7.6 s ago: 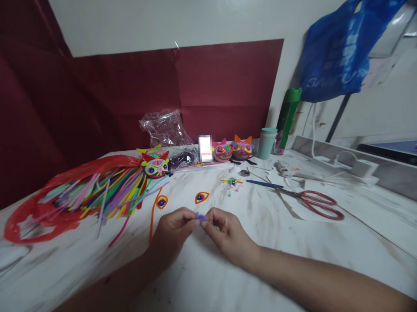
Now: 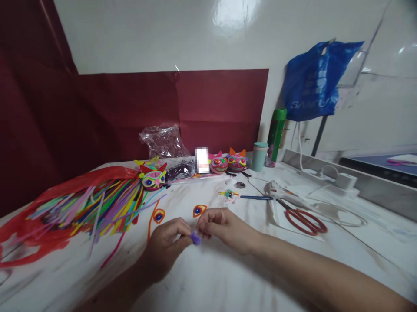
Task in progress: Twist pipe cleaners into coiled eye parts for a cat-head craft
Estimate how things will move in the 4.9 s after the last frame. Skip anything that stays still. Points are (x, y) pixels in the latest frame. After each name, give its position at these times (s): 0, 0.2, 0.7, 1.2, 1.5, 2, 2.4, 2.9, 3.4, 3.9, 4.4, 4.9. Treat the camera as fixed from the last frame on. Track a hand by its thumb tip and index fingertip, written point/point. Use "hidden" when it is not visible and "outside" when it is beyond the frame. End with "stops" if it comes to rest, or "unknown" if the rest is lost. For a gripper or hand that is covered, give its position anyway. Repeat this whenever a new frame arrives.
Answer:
small purple pipe-cleaner coil: (195, 238) (197, 242) (197, 240) (197, 233) (200, 233) (200, 239) (195, 231) (200, 238) (203, 239) (204, 231) (198, 232) (201, 238)
left hand: (192, 237)/(193, 244) (194, 240)/(195, 247) (196, 239)/(194, 244) (192, 233)/(189, 241) (195, 234)/(195, 241) (195, 239)/(195, 248) (193, 229)/(190, 236) (198, 237)/(196, 244) (200, 238)/(197, 245) (196, 228)/(197, 237) (196, 230)/(193, 236) (199, 237)/(197, 243)
right hand: (198, 228)/(200, 233) (199, 234)/(199, 238) (199, 234)/(201, 240) (199, 237)/(199, 242) (201, 234)/(201, 240) (203, 242)/(203, 247) (201, 227)/(200, 227) (198, 237)/(202, 235) (202, 239)/(204, 238) (204, 231)/(206, 229) (202, 227)/(202, 230) (201, 238)/(205, 245)

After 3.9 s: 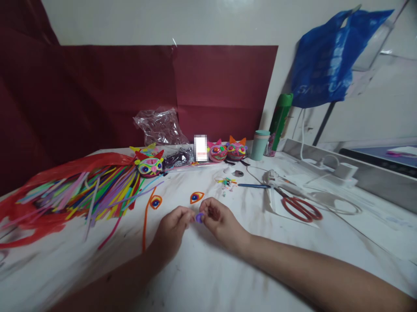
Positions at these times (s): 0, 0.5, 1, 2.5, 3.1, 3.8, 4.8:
small purple pipe-cleaner coil: (199, 218) (193, 218) (196, 224) (203, 172) (202, 173) (202, 174) (188, 179)
left hand: (191, 214)/(192, 223) (191, 216)/(188, 222) (194, 223)/(192, 229) (186, 218)/(187, 227) (196, 226)/(195, 236) (190, 229)/(194, 236) (148, 187)/(151, 193)
right hand: (199, 217)/(202, 215) (198, 213)/(198, 216) (196, 224)/(200, 230) (206, 166)/(207, 165) (235, 167)/(235, 168) (208, 174)/(207, 171) (251, 180)/(256, 188)

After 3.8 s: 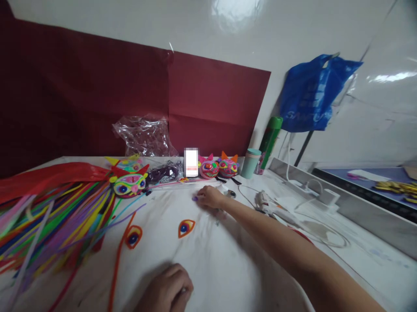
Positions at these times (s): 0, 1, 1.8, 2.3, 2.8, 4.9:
small purple pipe-cleaner coil: (195, 198) (182, 205) stops
lavender pipe cleaner: (115, 224) (126, 220) (113, 225) (174, 281) (19, 221) hidden
left hand: (182, 290)/(187, 304) (125, 225)/(129, 232) (97, 238)/(99, 243) (163, 300)/outside (44, 239)/(48, 245) unknown
right hand: (201, 197)/(200, 193) (250, 211)/(256, 220) (200, 266)/(201, 277) (187, 290)/(185, 297) (197, 243)/(194, 251) (191, 259)/(187, 264)

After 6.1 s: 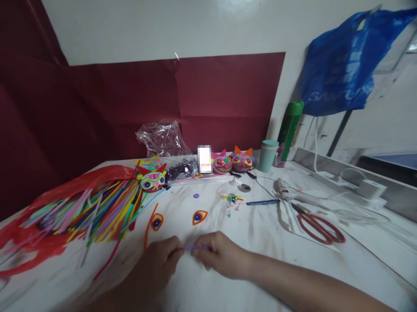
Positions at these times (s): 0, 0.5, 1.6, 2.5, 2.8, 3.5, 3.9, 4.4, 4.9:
long purple pipe cleaner: (186, 249) (184, 259) (179, 261) (165, 278) (172, 279) (173, 280) (170, 280) (164, 286) (165, 286)
left hand: (184, 253)/(179, 266) (200, 232)/(197, 239) (198, 242)/(195, 251) (194, 241)/(191, 245) (198, 241)/(195, 246) (196, 246)/(192, 250) (195, 242)/(192, 247) (197, 245)/(194, 251) (193, 243)/(191, 249)
right hand: (193, 251)/(202, 267) (201, 227)/(202, 226) (195, 234)/(198, 239) (198, 236)/(199, 239) (196, 235)/(199, 240) (200, 240)/(200, 247) stops

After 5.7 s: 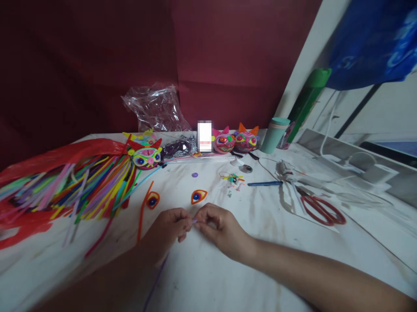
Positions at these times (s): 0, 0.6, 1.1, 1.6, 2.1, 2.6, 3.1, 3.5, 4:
long purple pipe cleaner: (164, 262) (150, 285) (156, 276) (162, 275) (153, 230) (160, 205) (148, 230) stops
left hand: (192, 223)/(189, 229) (190, 230)/(191, 237) (193, 229)/(191, 236) (190, 221)/(189, 228) (180, 222)/(178, 224) (148, 182)/(152, 179) (192, 225)/(193, 234) (190, 223)/(190, 230) (190, 229)/(191, 237)
right hand: (196, 223)/(198, 228) (201, 228)/(198, 235) (201, 226)/(199, 231) (194, 221)/(196, 224) (204, 209)/(206, 214) (209, 192)/(212, 200) (204, 225)/(199, 231) (195, 221)/(197, 226) (202, 228)/(199, 234)

